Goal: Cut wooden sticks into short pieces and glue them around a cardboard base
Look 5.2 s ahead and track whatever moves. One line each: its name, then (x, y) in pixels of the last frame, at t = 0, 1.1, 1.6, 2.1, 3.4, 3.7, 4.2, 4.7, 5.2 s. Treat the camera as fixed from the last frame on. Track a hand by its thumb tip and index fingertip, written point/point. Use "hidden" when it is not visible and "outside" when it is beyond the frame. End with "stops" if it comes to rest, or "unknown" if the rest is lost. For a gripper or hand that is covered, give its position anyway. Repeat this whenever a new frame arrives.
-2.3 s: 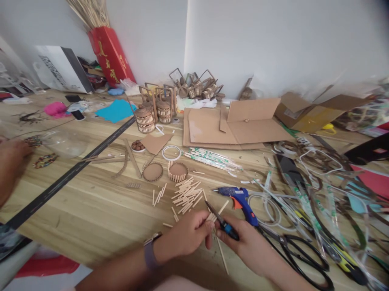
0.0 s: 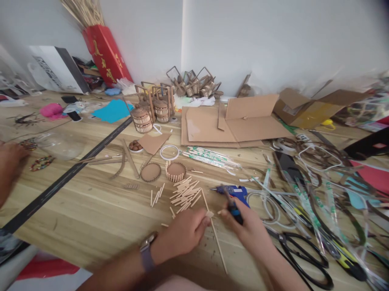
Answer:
blue-handled pliers: (232, 207) (217, 214) (222, 211) (214, 212) (222, 215) (237, 206) (243, 208) (246, 210) (225, 214)
bunch of short wooden sticks: (210, 215) (203, 210) (202, 208) (201, 207) (196, 201) hidden hidden hidden hidden
long wooden stick: (214, 230) (214, 230) (214, 230) (214, 230) (226, 230) (234, 218) (234, 210) (236, 208) (201, 196)
left hand: (210, 217)/(207, 228) (213, 208)/(217, 219) (211, 206)/(212, 219) (207, 204)/(206, 223) (199, 201)/(205, 201) (200, 204)/(206, 203) (207, 214)/(214, 213) (215, 224)/(220, 237) (212, 208)/(210, 218)
right hand: (222, 209)/(224, 214) (206, 223)/(209, 193) (211, 217)/(214, 195) (217, 221)/(212, 200) (224, 221)/(218, 221) (230, 211)/(230, 216) (230, 205)/(230, 210) (232, 205)/(230, 208) (210, 221)/(213, 204)

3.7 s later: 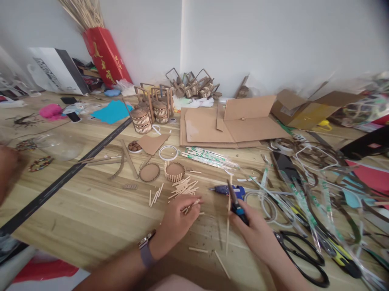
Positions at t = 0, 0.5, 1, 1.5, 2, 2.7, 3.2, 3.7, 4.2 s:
blue-handled pliers: (235, 205) (241, 207) (243, 209) (223, 213) (221, 213) (216, 222) (225, 225) (220, 228) (219, 228)
long wooden stick: (229, 214) (230, 206) (232, 205) (200, 191) (188, 178) (194, 176) (212, 192) (217, 201) (219, 202)
left hand: (198, 204)/(204, 203) (206, 213)/(212, 212) (213, 223)/(218, 236) (210, 207)/(208, 217) (203, 199)/(203, 207) (203, 200)/(203, 207) (213, 217)/(215, 229) (216, 228)/(221, 240) (218, 230)/(221, 245)
right hand: (229, 210)/(228, 215) (228, 204)/(228, 209) (230, 204)/(229, 207) (208, 220)/(211, 204) (206, 221)/(209, 212) (215, 242)/(204, 227) (232, 246)/(219, 237) (229, 250)/(214, 240) (228, 252)/(215, 241)

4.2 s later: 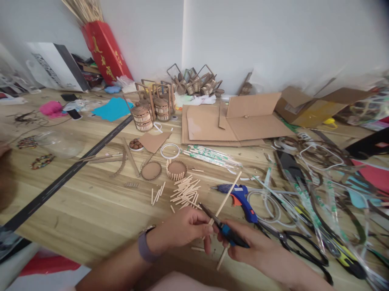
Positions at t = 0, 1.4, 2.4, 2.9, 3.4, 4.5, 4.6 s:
blue-handled pliers: (222, 228) (223, 225) (222, 213) (221, 213) (221, 214) (223, 220) (222, 221)
long wooden stick: (224, 202) (227, 198) (240, 209) (240, 209) (241, 210) (235, 210) (234, 209)
left hand: (222, 230)/(225, 244) (215, 217)/(214, 233) (204, 217)/(205, 222) (200, 218)/(203, 224) (200, 219)/(203, 226) (214, 215)/(216, 229) (212, 220)/(215, 235)
right hand: (232, 252)/(218, 241) (227, 242)/(214, 232) (222, 214)/(220, 213) (221, 215)/(220, 216) (221, 216)/(220, 217) (224, 228)/(213, 211) (223, 231)/(210, 210)

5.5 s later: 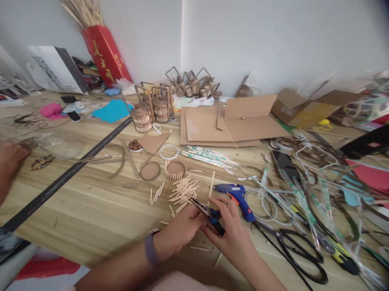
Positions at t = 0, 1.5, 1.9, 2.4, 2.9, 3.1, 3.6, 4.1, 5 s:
blue-handled pliers: (212, 215) (221, 220) (222, 221) (221, 221) (220, 219) (220, 219) (220, 217) (218, 217) (221, 212)
long wooden stick: (210, 196) (220, 200) (221, 201) (222, 200) (222, 201) (223, 201) (223, 199) (223, 199) (228, 204)
left hand: (216, 210)/(219, 218) (215, 217)/(215, 230) (215, 219)/(215, 232) (213, 216)/(212, 230) (214, 213)/(211, 227) (213, 213)/(213, 226) (212, 213)/(211, 225) (207, 214)/(208, 224) (207, 215)/(208, 225)
right hand: (208, 224)/(206, 200) (216, 230)/(211, 229) (218, 232)/(214, 233) (215, 227)/(212, 229) (215, 231)/(211, 228) (216, 231)/(213, 229) (216, 227)/(212, 227) (214, 226)/(209, 225) (220, 214)/(215, 206)

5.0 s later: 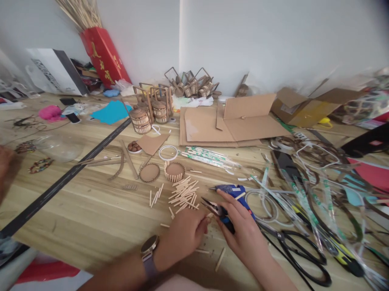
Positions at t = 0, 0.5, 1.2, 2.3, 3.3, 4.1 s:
blue-handled pliers: (221, 213) (218, 214) (229, 214) (223, 216) (226, 217) (223, 222)
long wooden stick: (229, 205) (227, 214) (230, 211) (207, 201) (207, 200) (214, 206)
left hand: (207, 217)/(208, 227) (202, 219)/(201, 226) (209, 213)/(203, 229) (211, 208)/(210, 221) (212, 210)/(212, 221) (216, 218)/(216, 229)
right hand: (220, 216)/(215, 208) (218, 217)/(216, 216) (219, 217)/(220, 222) (212, 218)/(213, 195) (217, 223)/(215, 221) (216, 224)/(211, 230)

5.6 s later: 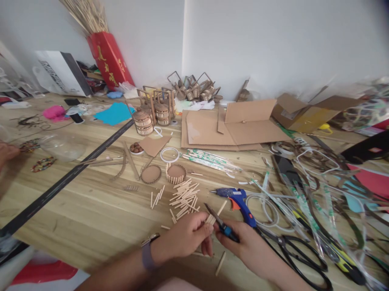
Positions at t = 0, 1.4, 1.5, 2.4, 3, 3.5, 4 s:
blue-handled pliers: (224, 226) (241, 209) (242, 210) (218, 213) (217, 221) (217, 217) (213, 219)
long wooden stick: (219, 212) (213, 206) (215, 210) (211, 216) hidden hidden hidden
left hand: (217, 224)/(213, 234) (211, 214)/(209, 226) (210, 218)/(209, 230) (202, 221)/(202, 227) (217, 220)/(212, 232) (213, 213)/(212, 224) (215, 215)/(216, 225)
right hand: (215, 233)/(214, 241) (229, 212)/(228, 212) (231, 209)/(228, 202) (217, 216)/(218, 220) (213, 225)/(208, 216) (208, 225)/(210, 195) (206, 227)/(207, 198)

